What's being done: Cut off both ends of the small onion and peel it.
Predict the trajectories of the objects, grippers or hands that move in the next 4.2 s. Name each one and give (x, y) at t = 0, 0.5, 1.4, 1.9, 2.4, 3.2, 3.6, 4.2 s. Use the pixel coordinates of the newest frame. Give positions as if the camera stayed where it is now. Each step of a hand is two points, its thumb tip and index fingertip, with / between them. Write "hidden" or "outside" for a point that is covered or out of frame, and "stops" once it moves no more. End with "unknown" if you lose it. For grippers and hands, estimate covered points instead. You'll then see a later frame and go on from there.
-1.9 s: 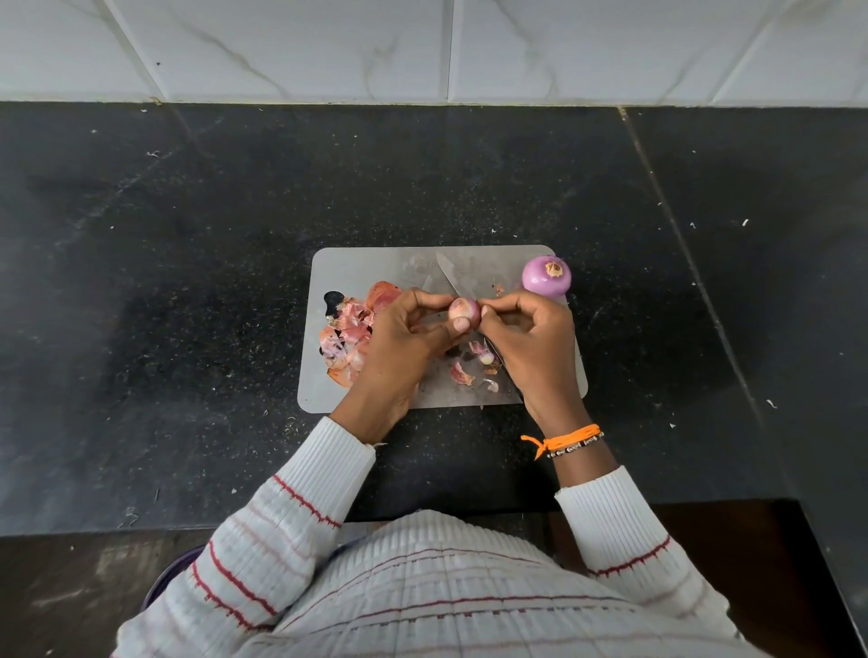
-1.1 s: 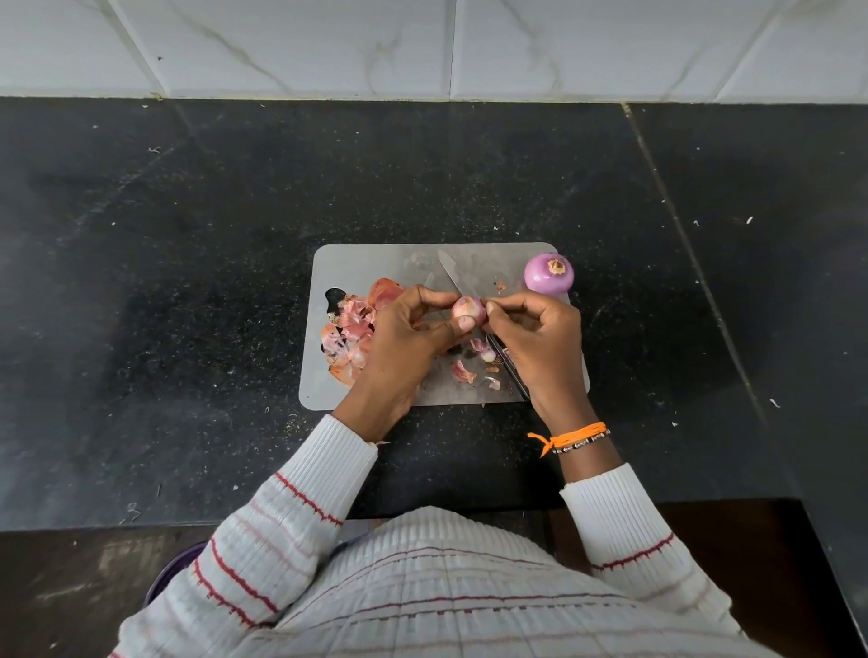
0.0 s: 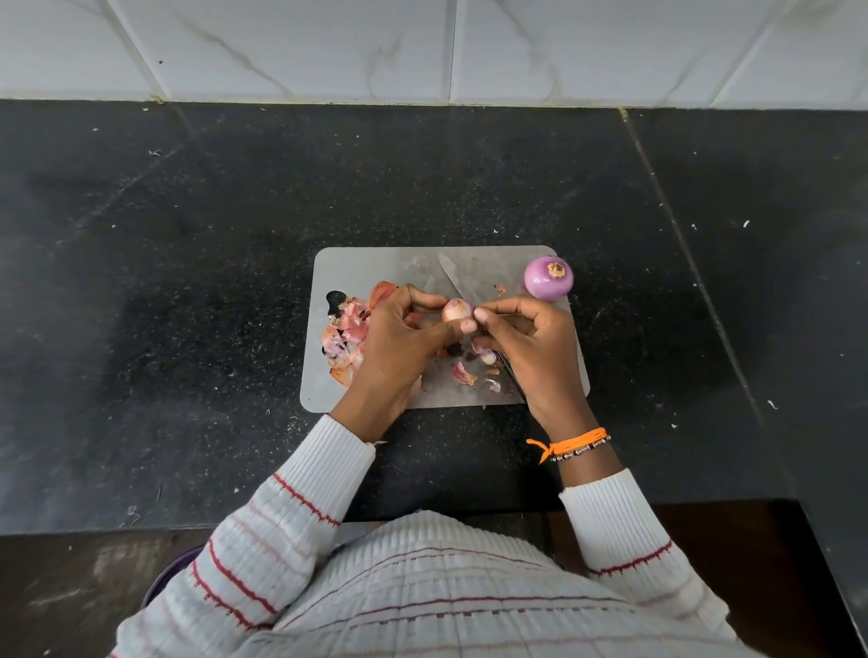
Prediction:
small red onion: (457, 312) (463, 317) (470, 319) (471, 321) (464, 316) (466, 316) stops
left hand: (470, 326)/(448, 309) (470, 326)/(456, 307) (474, 327)/(471, 302) (475, 330)/(472, 306) (477, 330)/(466, 299) (472, 326)/(468, 296) (474, 330)/(472, 302) (478, 332)/(472, 303)

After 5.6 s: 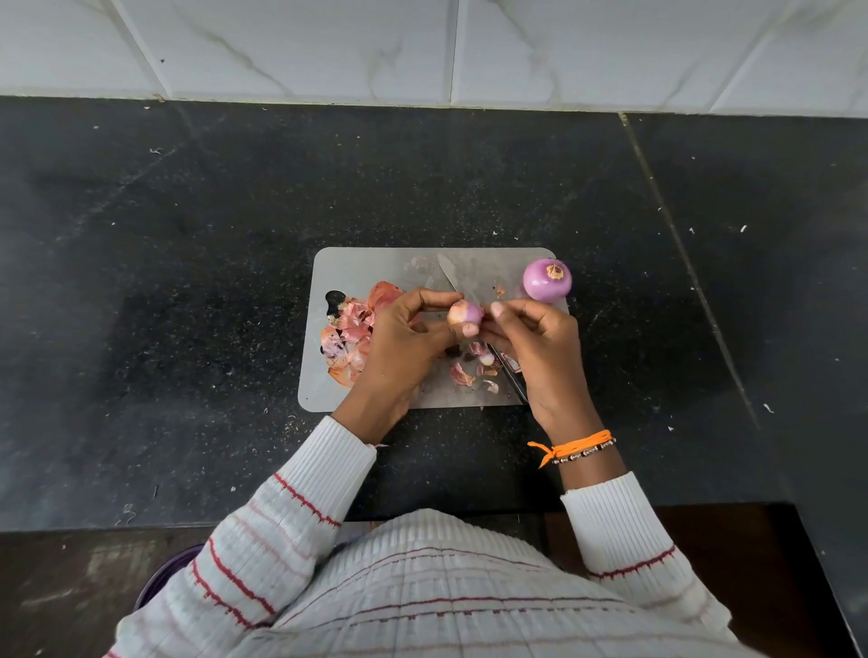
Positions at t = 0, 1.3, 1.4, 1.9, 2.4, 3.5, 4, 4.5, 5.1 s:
left hand: (475, 330)/(463, 301) (470, 328)/(470, 284) (468, 328)/(469, 285) (474, 331)/(469, 296) (476, 329)/(469, 299) stops
right hand: (494, 307)/(483, 309) (477, 312)/(482, 310) (477, 316)/(480, 313) (482, 305)/(482, 303) (490, 297)/(488, 304) (487, 318)/(484, 313) (485, 317)/(484, 320) (485, 322)/(484, 317) (484, 311)/(484, 311)

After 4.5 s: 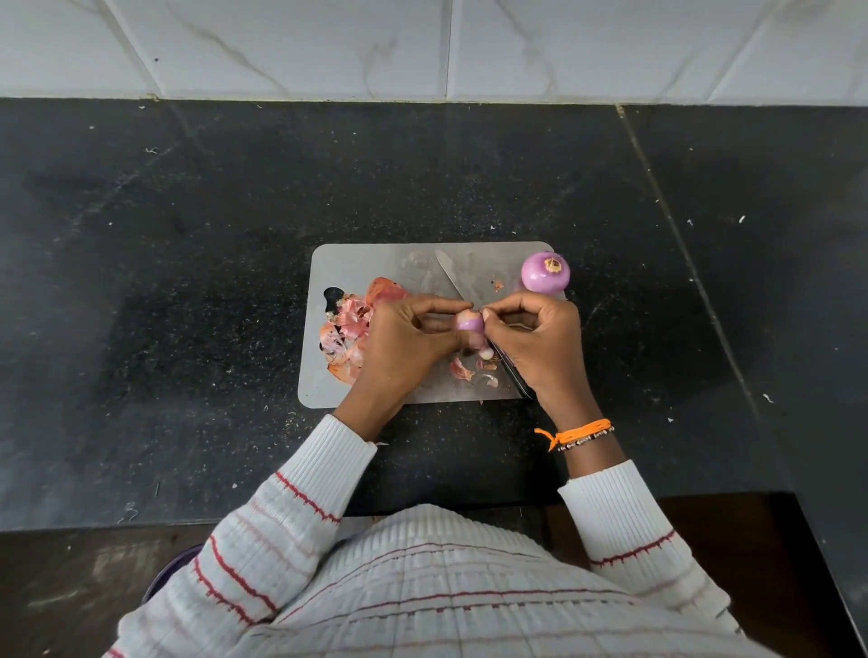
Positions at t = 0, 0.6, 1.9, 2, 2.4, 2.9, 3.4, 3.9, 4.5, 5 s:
small red onion: (469, 323) (465, 316) (469, 316) (466, 310) (457, 309) (461, 311) (458, 308) (462, 307) (471, 312) (460, 301)
left hand: (479, 339)/(470, 305) (474, 332)/(471, 299) (477, 328)/(474, 293) (472, 322)/(471, 295) (459, 309)/(462, 304) (474, 314)/(469, 301) (474, 316)/(466, 297) (483, 312)/(464, 301) (479, 329)/(472, 293) (454, 311)/(469, 277)
right hand: (483, 316)/(482, 311) (482, 305)/(482, 305) (480, 320)/(487, 316) (479, 324)/(489, 323) (478, 303)/(472, 300) (476, 307)/(478, 310) (474, 303)/(475, 294) (483, 294)/(483, 296) (496, 297)/(489, 299) (488, 302)/(485, 299)

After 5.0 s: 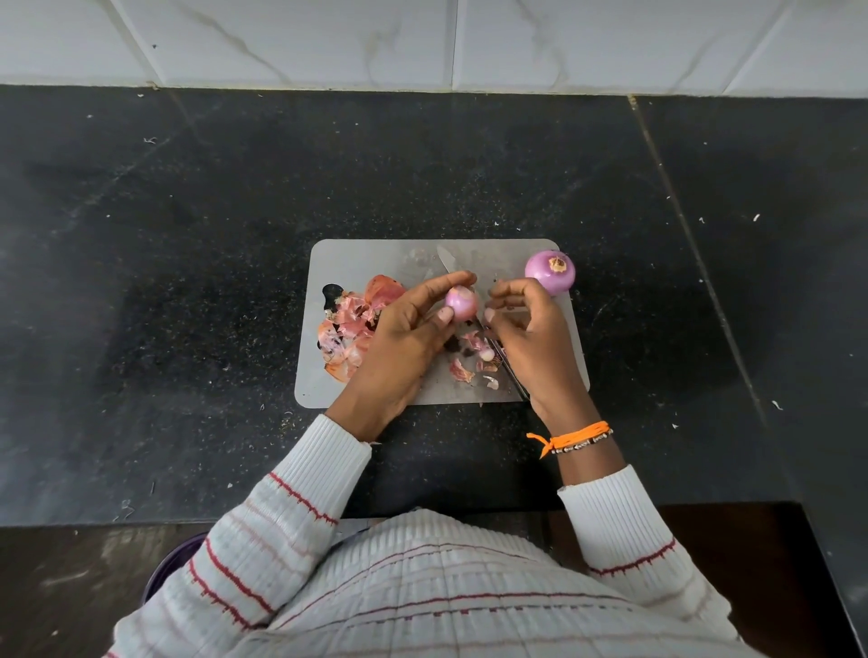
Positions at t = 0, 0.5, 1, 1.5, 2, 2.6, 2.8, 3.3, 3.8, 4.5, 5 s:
left hand: (454, 312)/(470, 277) (449, 308)/(455, 300) (462, 302)/(452, 302) (460, 294)/(455, 292) (461, 297)/(454, 300) (462, 294)/(463, 288) (452, 288)/(465, 291) (461, 298)/(466, 296) stops
right hand: (489, 303)/(486, 300) (480, 301)/(473, 294) (472, 302)/(472, 291) (474, 300)/(472, 285) (484, 307)/(476, 292) (478, 305)/(479, 302) (496, 303)/(495, 304) (475, 302)/(477, 303) (485, 303)/(481, 303) (479, 306)/(480, 301) (477, 298)/(477, 295)

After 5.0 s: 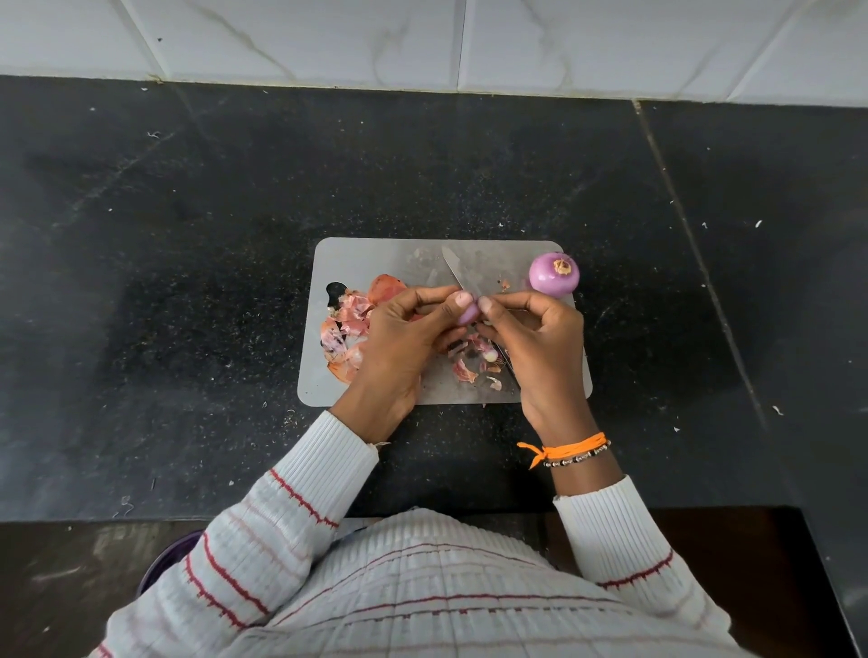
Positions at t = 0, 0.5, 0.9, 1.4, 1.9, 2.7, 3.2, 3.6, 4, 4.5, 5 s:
left hand: (465, 300)/(469, 292) (456, 302)/(469, 275) (465, 303)/(475, 279) (469, 306)/(479, 282) (467, 310)/(476, 288) (469, 312)/(476, 282) (471, 314)/(469, 281) (474, 321)/(474, 290) (472, 313)/(466, 286) (470, 322)/(471, 294) (469, 320)/(479, 287)
right hand: (483, 298)/(484, 296) (501, 309)/(501, 300) (478, 301)/(486, 295) (483, 303)/(490, 302) (494, 306)/(492, 306) (492, 315)/(497, 312) (482, 299)/(485, 300) (486, 305)/(489, 312) (484, 303)/(484, 299) (491, 303)/(492, 301) (497, 295)/(484, 299)

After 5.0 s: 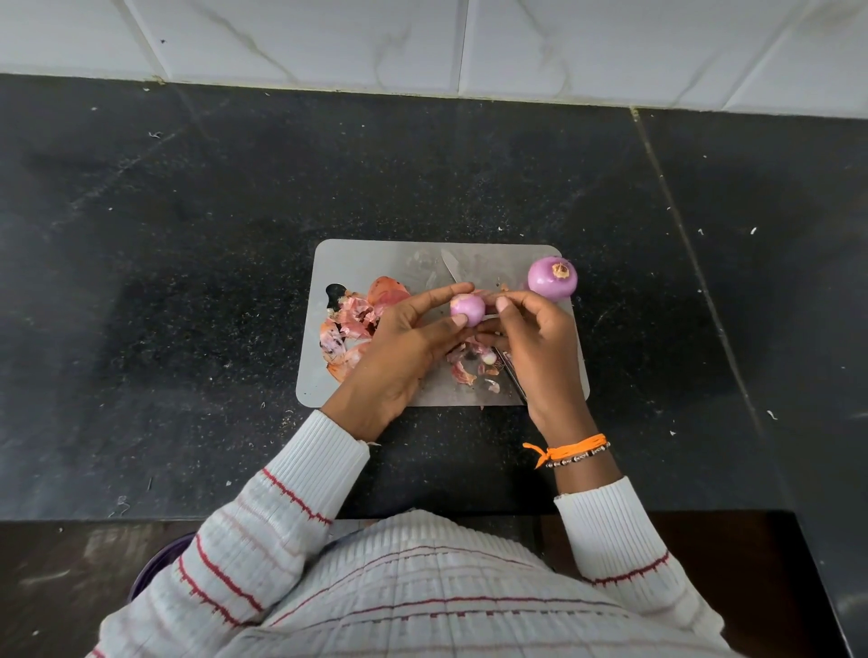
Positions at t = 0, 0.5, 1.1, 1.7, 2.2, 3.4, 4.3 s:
left hand: (469, 322)/(479, 290) (476, 329)/(480, 289) (453, 306)/(477, 298) (461, 291)/(470, 311) (452, 291)/(473, 315) (464, 323)/(471, 309) (452, 302)/(473, 308)
right hand: (496, 298)/(484, 301) (492, 304)/(494, 298) (501, 314)/(490, 292) (470, 319)/(472, 302) (504, 317)/(490, 298) (492, 307)/(488, 297) (511, 309)/(499, 301)

